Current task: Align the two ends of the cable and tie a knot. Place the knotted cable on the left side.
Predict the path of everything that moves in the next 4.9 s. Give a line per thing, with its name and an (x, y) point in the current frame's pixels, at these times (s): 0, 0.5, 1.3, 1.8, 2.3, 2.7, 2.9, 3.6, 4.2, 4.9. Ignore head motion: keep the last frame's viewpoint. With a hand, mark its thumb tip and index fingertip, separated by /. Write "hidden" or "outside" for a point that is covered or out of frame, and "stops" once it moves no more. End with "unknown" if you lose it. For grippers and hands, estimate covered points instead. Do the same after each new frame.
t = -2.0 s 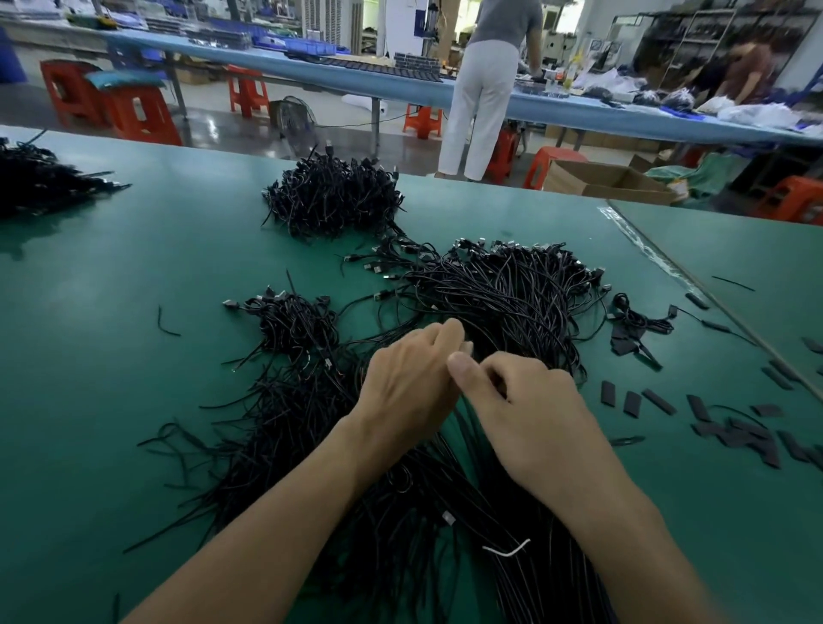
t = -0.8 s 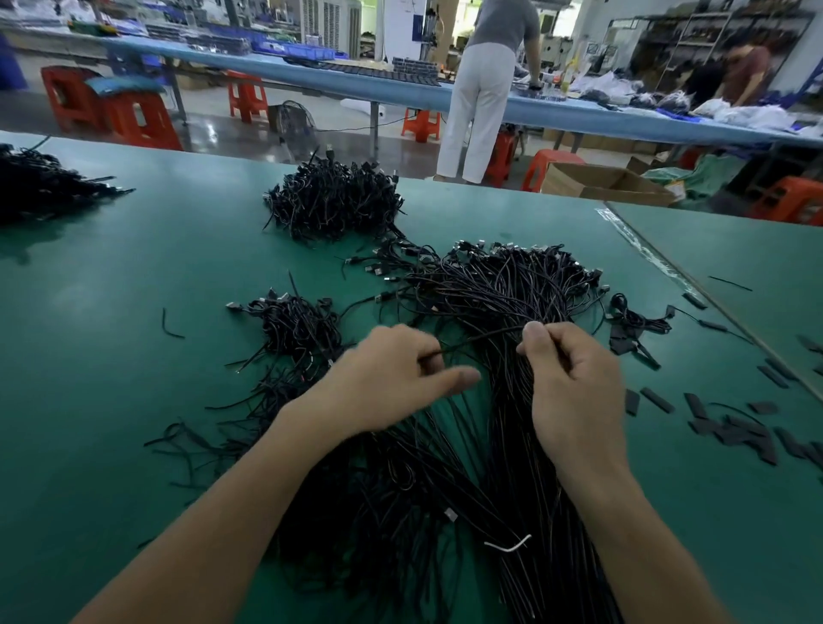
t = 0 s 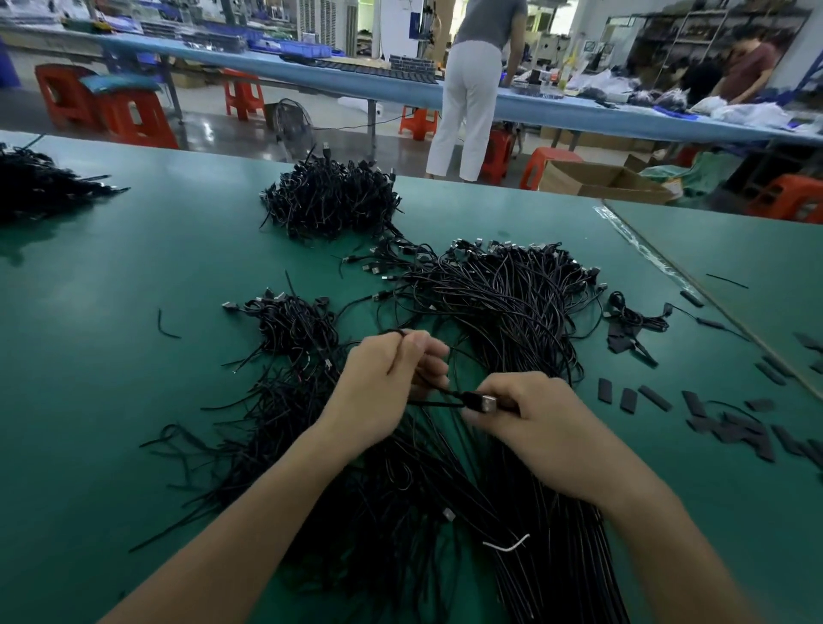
black USB cable: (437, 392) (413, 382) (426, 385) (422, 389) (383, 365) (413, 400) (411, 413) (416, 423) (366, 352) (344, 341)
left hand: (416, 333)/(442, 357) (393, 326)/(416, 349) (454, 329)/(443, 410) (425, 337)/(453, 385) (392, 289)/(436, 324) (419, 342)/(434, 389) (441, 345)/(432, 440) (423, 363)/(457, 401) (362, 314)/(363, 384) (325, 294)/(345, 373)
right hand: (460, 405)/(471, 425) (468, 363)/(462, 379) (467, 328)/(460, 362) (428, 376)/(437, 409) (414, 372)/(417, 416) (419, 401)/(423, 425) (428, 391)/(440, 401) (411, 381)/(424, 384) (391, 442)/(403, 409) (332, 476)/(353, 457)

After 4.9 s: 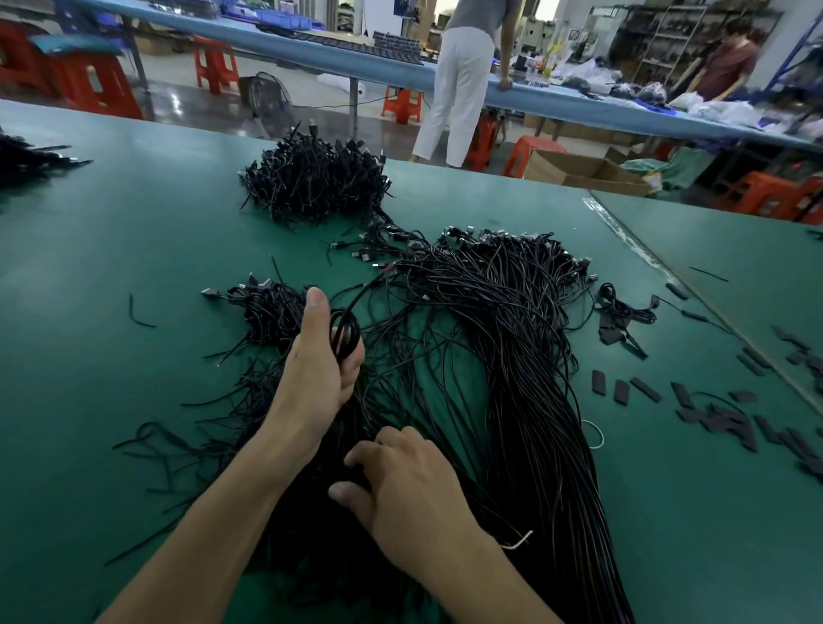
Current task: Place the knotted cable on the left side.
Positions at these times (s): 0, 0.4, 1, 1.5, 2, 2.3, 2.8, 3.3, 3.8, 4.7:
black USB cable: (345, 335) (370, 327) (345, 317) (418, 371) (397, 352) (385, 334) (402, 381) (426, 417) (425, 405) (430, 329)
black twist tie: hidden hidden hidden (423, 330) (355, 299) (344, 306) hidden hidden hidden (439, 338)
left hand: (323, 283)/(344, 369) (360, 296)/(365, 362) (322, 270)/(351, 346) (419, 327)/(432, 369) (386, 307)/(437, 318) (374, 291)/(406, 362) (407, 344)/(412, 403) (462, 440)/(433, 452) (446, 415)/(435, 431) (438, 341)/(441, 315)
right hand: (328, 477)/(349, 455) (332, 461)/(340, 458) (350, 434)/(355, 447) (431, 325)/(419, 327) (405, 341)/(397, 342) (388, 361)/(385, 371) (405, 354)/(401, 363) (418, 390)/(421, 380) (421, 378)/(425, 386) (442, 327)/(434, 340)

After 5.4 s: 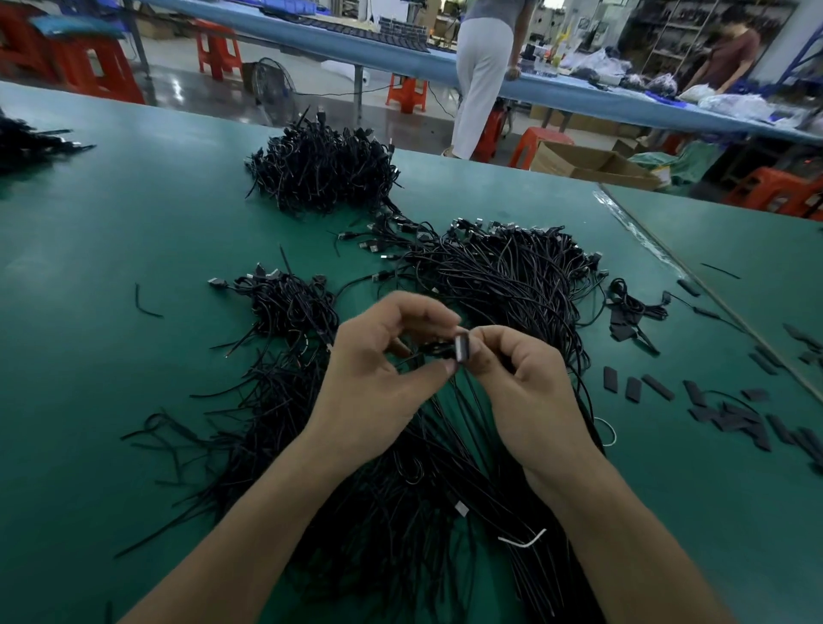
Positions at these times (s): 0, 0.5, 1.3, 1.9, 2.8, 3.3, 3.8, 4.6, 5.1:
black USB cable: (444, 347) (469, 330) (445, 368) (458, 329) (452, 345) (382, 298) (270, 279) (308, 241) (316, 277)
black twist tie: (467, 347) (474, 357) (465, 355) (458, 353) (456, 360) hidden hidden hidden hidden
left hand: (453, 363)/(454, 315) (461, 364)/(474, 359) (436, 306)/(481, 344) (441, 358)/(476, 358) (461, 376)/(454, 362) (388, 327)/(385, 315) (282, 292)/(259, 260) (310, 206)/(305, 186) (304, 256)/(291, 238)
right hand: (461, 335)/(447, 356) (477, 323)/(473, 332) (463, 341)/(453, 357) (460, 334)/(453, 344) (463, 351)/(453, 359) (464, 357)/(450, 355) (455, 394)/(442, 403) (454, 397)/(441, 410) (471, 394)/(465, 400)

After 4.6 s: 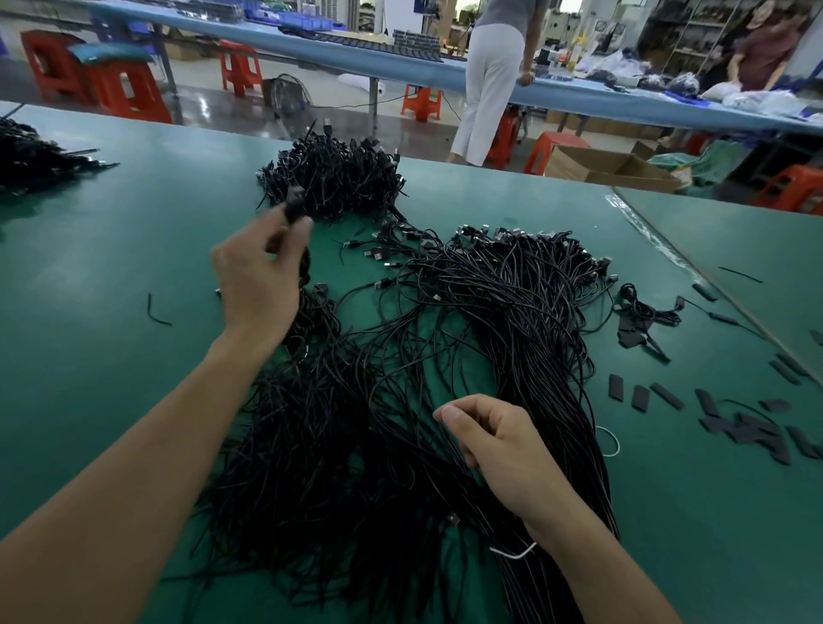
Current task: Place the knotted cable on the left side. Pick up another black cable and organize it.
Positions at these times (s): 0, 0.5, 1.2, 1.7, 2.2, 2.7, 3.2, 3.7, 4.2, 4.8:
black USB cable: (301, 251) (316, 285) (315, 294) stops
black USB cable: hidden hidden hidden (442, 302) (385, 311) (453, 327) (502, 321) (449, 356) (457, 357) (439, 374)
left hand: (305, 218)/(300, 198) (305, 265)/(293, 248) (403, 319)/(416, 320) (453, 359)/(457, 325) (282, 255)/(341, 276) (437, 323)/(437, 317) (446, 308)/(418, 366) (435, 347)/(419, 388) (456, 325)/(483, 399) (443, 329)/(431, 408)
right hand: (445, 404)/(432, 417) (464, 401)/(458, 407) (498, 389)/(521, 371) (440, 300)/(428, 323) (460, 309)/(500, 365) (427, 318)/(424, 347) (583, 306)/(560, 310) (460, 361)/(445, 355) (447, 331)/(449, 383) (427, 368)/(435, 377)

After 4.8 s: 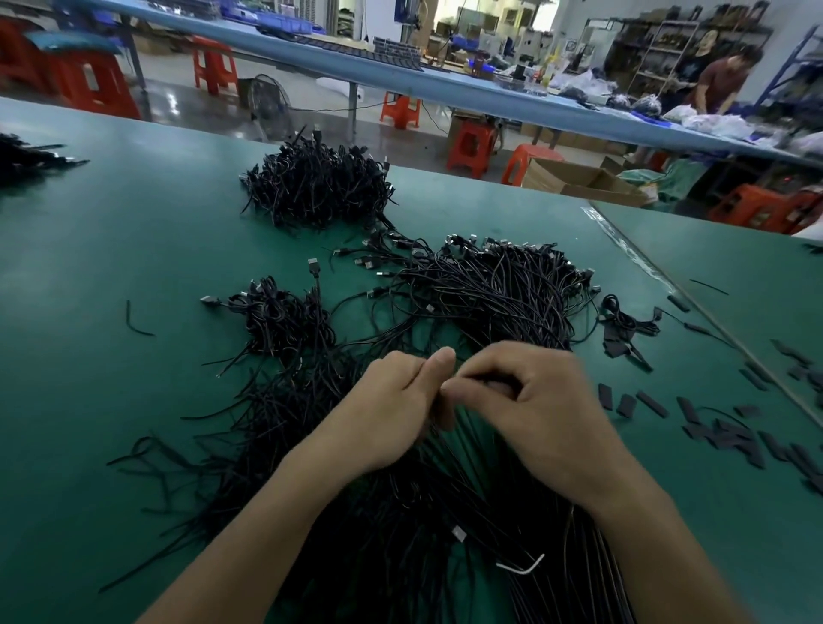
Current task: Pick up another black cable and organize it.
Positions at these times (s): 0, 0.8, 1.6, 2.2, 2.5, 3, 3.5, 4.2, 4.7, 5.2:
black USB cable: (450, 390) (439, 384) (403, 367) (436, 406) (440, 423) (428, 400) (396, 335) (403, 344) stops
left hand: (453, 343)/(441, 424) (443, 329)/(472, 342) (399, 301)/(432, 302) (460, 354)/(413, 422) (452, 340)/(428, 422) (430, 310)/(464, 411) (382, 290)/(363, 362) (394, 295)/(387, 365) (394, 298)/(381, 366) (397, 300)/(379, 377)
right hand: (440, 384)/(448, 393) (426, 391)/(446, 425) (409, 409)/(408, 439) (451, 386)/(452, 388) (446, 373)/(453, 381) (430, 346)/(436, 345) (376, 447)/(385, 433) (343, 475)/(350, 468) (356, 449)/(367, 461) (357, 441)/(368, 463)

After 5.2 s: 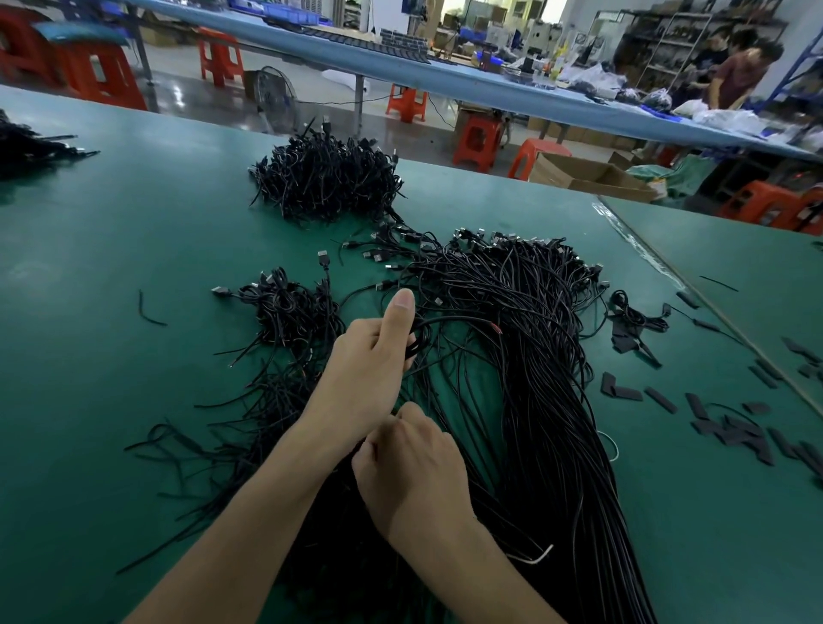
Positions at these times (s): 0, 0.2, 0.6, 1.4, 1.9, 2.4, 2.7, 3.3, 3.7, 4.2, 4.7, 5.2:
black USB cable: (419, 340) (419, 339) (437, 352) (421, 336) (415, 328) (418, 382) (430, 401) (431, 385) (443, 313) (449, 308) (447, 293) (454, 361)
black twist tie: hidden hidden hidden (379, 310) (378, 316) hidden hidden hidden (452, 324) (451, 324) (457, 330) (472, 336)
left hand: (411, 291)/(390, 368) (413, 288)/(390, 361) (439, 298)/(406, 371) (411, 285)/(435, 354) (405, 291)/(395, 371) (443, 302)/(440, 403) (469, 468)/(424, 431) (451, 379)/(445, 383) (450, 332)/(457, 320) (443, 318)/(456, 298) (451, 334)/(433, 273) (425, 347)/(480, 330)
right hand: (368, 432)/(379, 453) (373, 406)/(386, 429) (450, 325)/(430, 321) (423, 357)/(402, 345) (409, 370)/(407, 369) (422, 355)/(424, 367) (421, 378)/(428, 371) (434, 345)/(439, 356) (459, 314)/(460, 323) (455, 315)/(446, 329) (456, 327)/(441, 342) (476, 319)/(465, 329)

